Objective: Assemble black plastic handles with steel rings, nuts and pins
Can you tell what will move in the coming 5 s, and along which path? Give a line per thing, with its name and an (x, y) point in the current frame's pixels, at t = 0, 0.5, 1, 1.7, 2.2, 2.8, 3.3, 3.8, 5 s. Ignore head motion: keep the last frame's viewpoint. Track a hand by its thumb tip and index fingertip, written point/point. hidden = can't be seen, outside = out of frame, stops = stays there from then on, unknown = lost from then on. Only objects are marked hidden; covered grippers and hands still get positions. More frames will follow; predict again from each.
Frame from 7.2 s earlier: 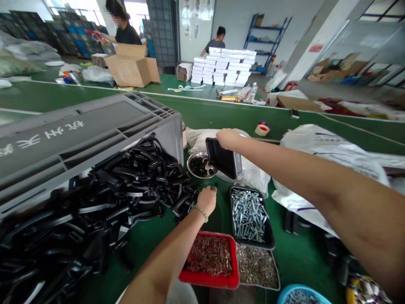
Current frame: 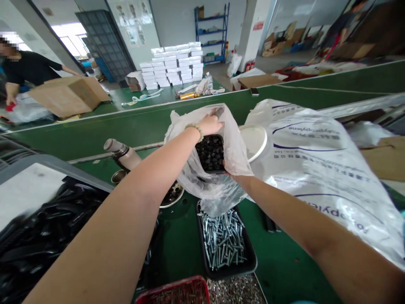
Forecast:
black rectangular plastic tray: hidden hidden hidden (164, 287) (171, 257) (169, 254) (169, 247) (171, 251) (164, 283)
left hand: (224, 125)/(225, 119) (195, 159)/(186, 164) (174, 203)/(177, 199) (137, 272)/(154, 261) (144, 249)/(155, 238) (145, 246)/(149, 255) (149, 247)/(152, 240) (152, 256)/(152, 238) (155, 296)/(155, 290)

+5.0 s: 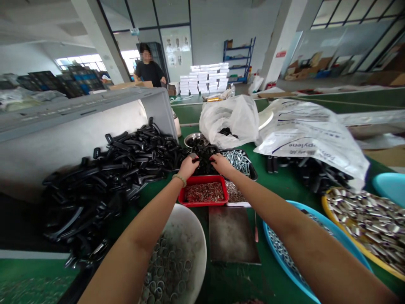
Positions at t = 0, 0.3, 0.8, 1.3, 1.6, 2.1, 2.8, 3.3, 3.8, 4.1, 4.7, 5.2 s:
handful of small black plastic caps: hidden hidden hidden hidden hidden hidden (183, 172) (176, 181) (182, 192) (186, 199) hidden hidden
left hand: (199, 165)/(200, 162) (200, 171)/(200, 168) (194, 165)/(198, 165) (202, 168)/(200, 166) (190, 163)/(192, 164) (198, 170)/(199, 166) (187, 168)/(186, 166) (178, 171)/(181, 174) unknown
right hand: (212, 164)/(209, 161) (215, 172)/(211, 169) (216, 160)/(214, 159) (211, 166)/(210, 166) (198, 173)/(196, 170) (196, 167)/(200, 169) (202, 164)/(202, 159) (184, 179)/(182, 180) unknown

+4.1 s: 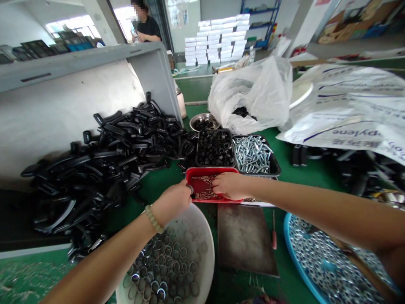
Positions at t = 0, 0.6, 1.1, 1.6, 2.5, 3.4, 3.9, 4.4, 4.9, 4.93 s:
left hand: (189, 196)/(187, 199) (201, 182)/(203, 183) (209, 193)/(205, 189) (226, 140)/(227, 135) (228, 146)/(228, 144) (221, 131)/(223, 132) (224, 141)/(226, 138) (215, 125)/(218, 127) (228, 129)/(226, 128) (228, 128)/(225, 128)
right hand: (221, 196)/(218, 196) (212, 194)/(208, 200) (229, 163)/(226, 164) (229, 144)/(227, 139) (237, 139)/(235, 140) (242, 134)/(238, 140) (230, 144)/(229, 143) unknown

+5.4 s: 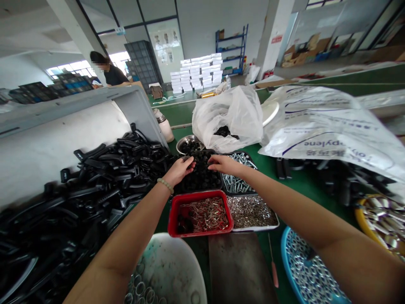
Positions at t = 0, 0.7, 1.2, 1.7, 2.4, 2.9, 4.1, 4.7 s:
handful of small black plastic caps: (189, 164) (193, 159) (196, 155) (192, 174) (186, 206) (184, 214) stops
handful of small black plastic caps: hidden hidden (222, 156) hidden hidden (200, 198) hidden hidden
left hand: (196, 158)/(195, 161) (208, 165)/(205, 159) (198, 148)/(200, 151) unknown
right hand: (208, 167)/(207, 163) (209, 167)/(206, 165) (220, 149)/(214, 158) (211, 167)/(209, 163) (212, 168)/(209, 163) (194, 191)/(193, 196) (215, 157)/(212, 156) (214, 154)/(211, 153)

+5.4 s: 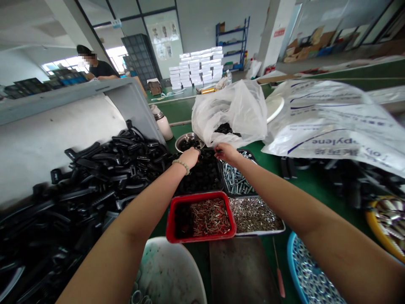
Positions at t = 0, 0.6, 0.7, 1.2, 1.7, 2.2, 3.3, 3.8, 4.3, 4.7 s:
left hand: (200, 160)/(200, 158) (181, 146)/(184, 148) (185, 147)/(186, 148) (191, 156)/(192, 151) (189, 148)/(191, 148) (190, 163)/(189, 160) (185, 171)/(189, 170) (196, 160)/(196, 157) (196, 168)/(199, 165) (195, 152)/(199, 152)
right hand: (216, 151)/(212, 150) (206, 157)/(201, 155) (205, 157)/(201, 156) (209, 158)/(207, 156) (206, 154)/(203, 152) (205, 155)/(203, 153) (202, 163)/(200, 161) (202, 164)/(200, 162) (206, 156)/(202, 151) (198, 154)/(197, 149)

